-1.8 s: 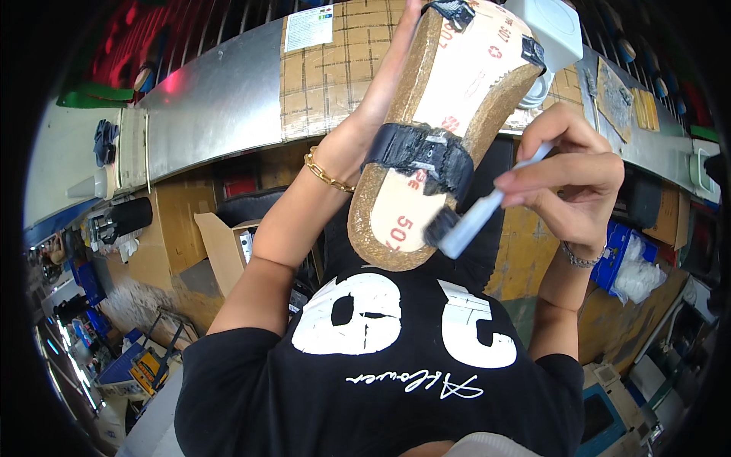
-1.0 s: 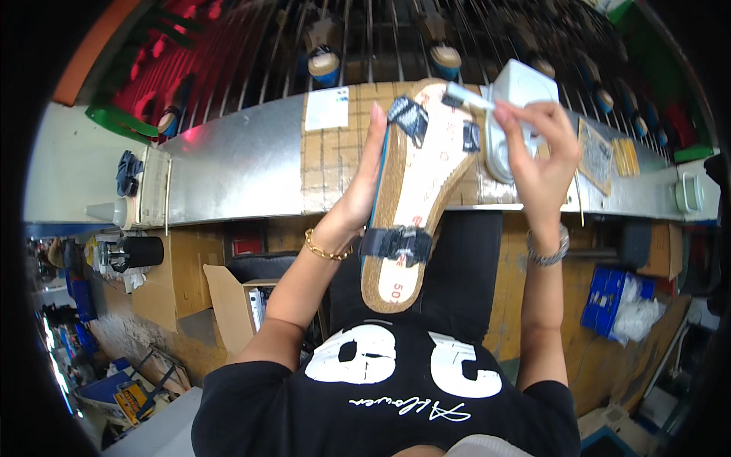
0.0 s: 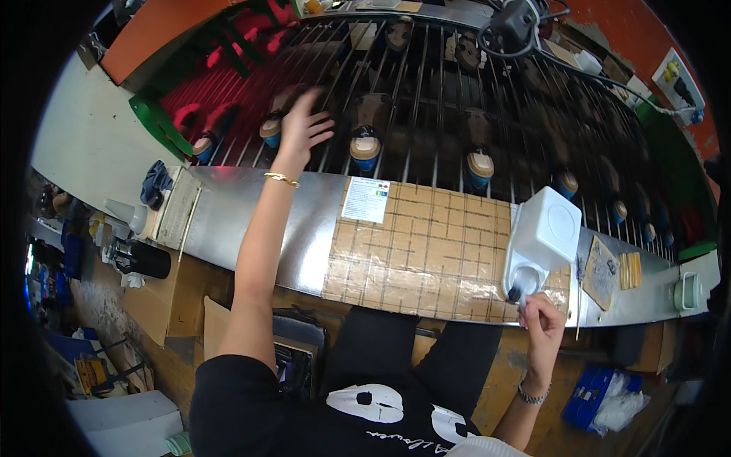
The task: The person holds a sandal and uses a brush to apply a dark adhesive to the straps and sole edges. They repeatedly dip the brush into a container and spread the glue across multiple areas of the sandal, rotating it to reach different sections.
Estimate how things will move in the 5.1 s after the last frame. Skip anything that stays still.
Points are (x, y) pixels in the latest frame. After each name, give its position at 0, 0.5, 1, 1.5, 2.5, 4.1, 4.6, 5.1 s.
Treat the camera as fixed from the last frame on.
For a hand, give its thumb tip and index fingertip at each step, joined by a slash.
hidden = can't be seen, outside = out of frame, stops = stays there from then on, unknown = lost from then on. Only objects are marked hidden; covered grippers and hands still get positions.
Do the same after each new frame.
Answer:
cork-soled sandal on bright blue last: (367, 135) (348, 116) (389, 238) (437, 328) (490, 345) (485, 350) (474, 340) (471, 339)
pale blue glue brush: (522, 302) (559, 296) (538, 290) (565, 285) (555, 324) (542, 346) (523, 364) (494, 396)
left hand: (308, 102)/(313, 105) (323, 110)/(349, 108) (347, 273)/(377, 183) (455, 316)/(433, 262) (467, 326)/(490, 310) (461, 317)/(482, 305) (455, 308)/(469, 275) (464, 293)/(453, 244)
right hand: (521, 307)/(519, 297) (562, 311)/(567, 298) (547, 300)/(549, 292) (574, 299)/(580, 288) (567, 331)/(577, 321) (558, 352)/(568, 342) (536, 366)/(545, 352) (506, 392)/(515, 386)

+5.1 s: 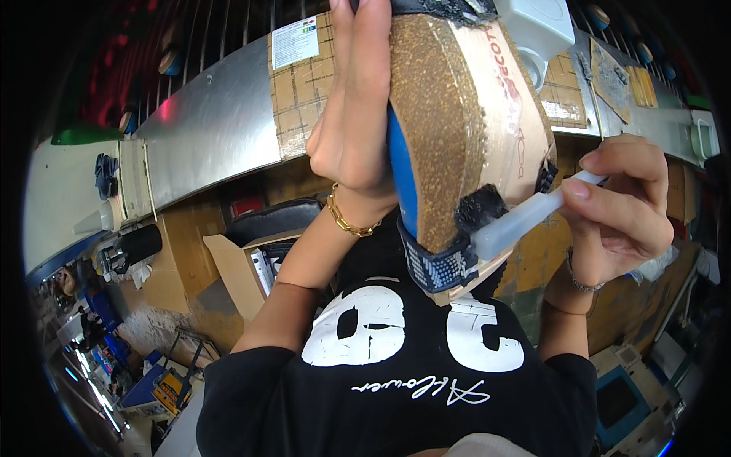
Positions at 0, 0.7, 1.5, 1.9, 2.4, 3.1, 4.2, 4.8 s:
cork-soled sandal on bright blue last: (468, 131) (467, 140) (446, 112) (453, 117) (430, 108) (410, 81) (398, 131) (342, 99)
pale blue glue brush: (531, 213) (548, 57) (527, 143) (521, 165) (504, 144) (462, 210) (507, 204) (598, 138)
left hand: (434, 72)/(382, 6) (460, 83)/(395, 16) (425, 52)/outside (428, 58)/outside (408, 53)/outside (390, 43)/outside (409, 72)/(386, 15) (392, 117)/(351, 60)
right hand: (546, 204)/(559, 188) (573, 90)/(561, 65) (558, 151)/(565, 126) (548, 171)/(558, 145) (534, 141)/(531, 114) (505, 200)/(502, 188) (520, 197)/(527, 181) (580, 133)/(580, 119)

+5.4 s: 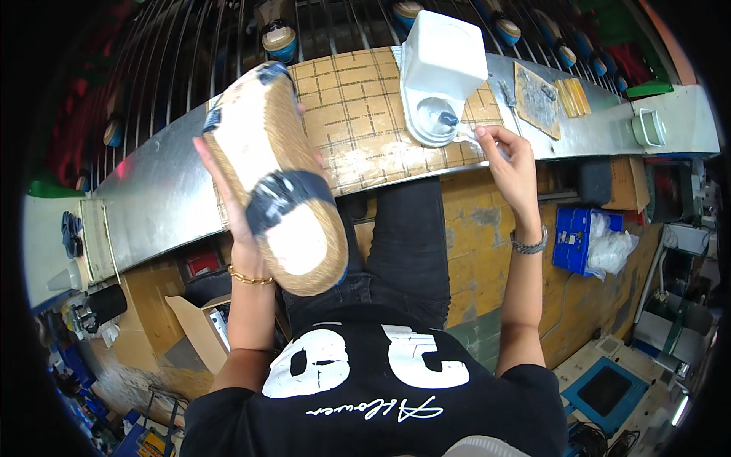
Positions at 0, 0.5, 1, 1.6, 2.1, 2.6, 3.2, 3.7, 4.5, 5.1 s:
cork-soled sandal on bright blue last: (274, 177) (358, 191) (390, 200) (387, 211) (353, 197) (367, 206) (354, 219) (360, 214) (347, 204) (275, 182)
pale blue glue brush: (466, 129) (483, 117) (435, 120) (433, 222) (403, 168) (416, 145) (407, 220) (408, 255) (405, 302) (400, 236)
left hand: (195, 150)/(285, 109) (272, 142)/(369, 130) (286, 198)/(398, 183) (267, 198)/(408, 154) (223, 152)/(373, 103) (243, 158)/(388, 116) (233, 144)/(373, 98) (220, 143)/(344, 107) (202, 170)/(260, 109) (152, 191)/(228, 97)
right hand: (479, 130)/(474, 135) (498, 133)/(509, 113) (472, 135)/(474, 115) (463, 203)/(466, 176) (431, 178)/(436, 158) (454, 158)/(459, 139) (445, 206)/(435, 189) (440, 249)/(434, 217) (429, 277)/(420, 248) (423, 230)/(418, 213)

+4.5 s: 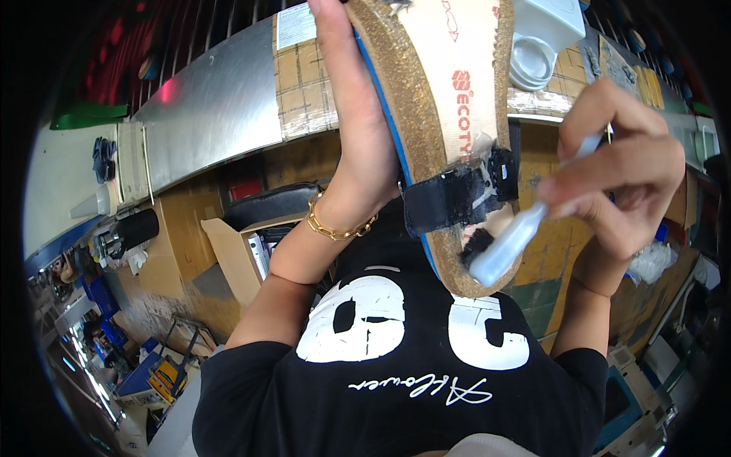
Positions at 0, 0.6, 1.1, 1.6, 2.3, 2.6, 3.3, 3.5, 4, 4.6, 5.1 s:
cork-soled sandal on bright blue last: (451, 114) (378, 66) (380, 66) (397, 54) (432, 87) (442, 104) (448, 110) (457, 116) (460, 115) (348, 35) (319, 68)
pale blue glue brush: (522, 228) (512, 157) (493, 205) (510, 147) (504, 206) (511, 218) (553, 142) (522, 119) (582, 27) (561, 78) (583, 71)
left hand: (286, 40)/(354, 5) (215, 52)/outside (207, 67)/outside (264, 11)/outside outside outside/(474, 3) outside/(496, 21) outside/(497, 23) outside/(477, 28) (219, 74)/(256, 23) (191, 232)/(196, 86)
right hand: (554, 203)/(549, 167) (536, 156)/(537, 135) (528, 192)/(531, 172) (534, 156)/(530, 133) (517, 202)/(523, 180) (514, 205)/(517, 179) (561, 142)/(558, 124) (550, 113)/(546, 97) (576, 49)/(551, 23) (561, 85)/(566, 69) (475, 103)/(489, 72)

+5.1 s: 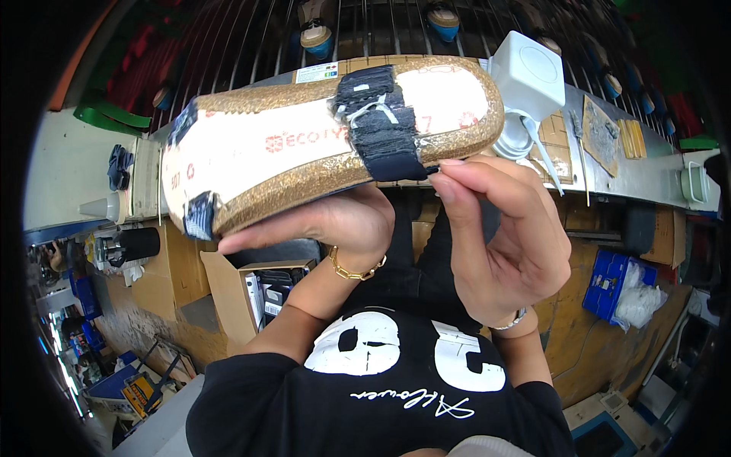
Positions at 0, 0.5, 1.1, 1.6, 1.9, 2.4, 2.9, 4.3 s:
cork-soled sandal on bright blue last: (331, 143) (333, 176) (311, 158) (294, 205) (297, 214) (292, 186) (302, 109) (200, 76)
cork-soled sandal on teal last: (316, 32) (316, 32) (316, 32) (316, 32) (316, 32) (316, 32) (316, 32) (297, 41)
left hand: (218, 262)/(227, 135) (223, 287)/(216, 163) (221, 282)/(201, 159) (336, 203)/(266, 165) (319, 174)/(270, 165) (352, 197)/(285, 156) (193, 176)/(217, 113) (317, 31)/(278, 18)
right hand: (446, 187)/(455, 166) (457, 172)/(467, 165) (463, 178)/(474, 168) (445, 184)/(450, 169) (448, 181)/(455, 166) (443, 168)/(451, 158) (460, 171)/(470, 162) (556, 170)/(555, 156)

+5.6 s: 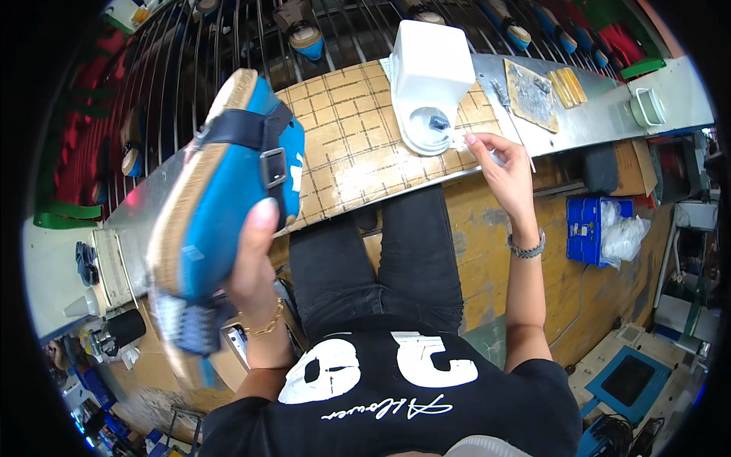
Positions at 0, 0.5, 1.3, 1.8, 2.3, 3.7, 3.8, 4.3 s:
cork-soled sandal on teal last: (223, 211) (376, 207) (399, 216) (399, 223) (399, 229) (361, 210) (357, 209) (375, 219)
pale blue glue brush: (459, 133) (468, 125) (450, 164) (454, 185) (462, 157) (432, 226) (428, 236) (428, 199)
left hand: (261, 198)/(192, 149) (362, 188)/(298, 157) (343, 196)/(334, 169) (346, 219)/(319, 168) (345, 225)/(326, 191) (309, 212)/(255, 152) (316, 213)/(258, 157) (310, 207)/(252, 169)
right hand: (470, 137)/(470, 137) (494, 141)/(502, 120) (489, 162)/(489, 141) (491, 180)/(488, 150) (506, 160)/(505, 129) (468, 210)/(462, 181) (466, 222)/(459, 196) (472, 194)/(468, 169)

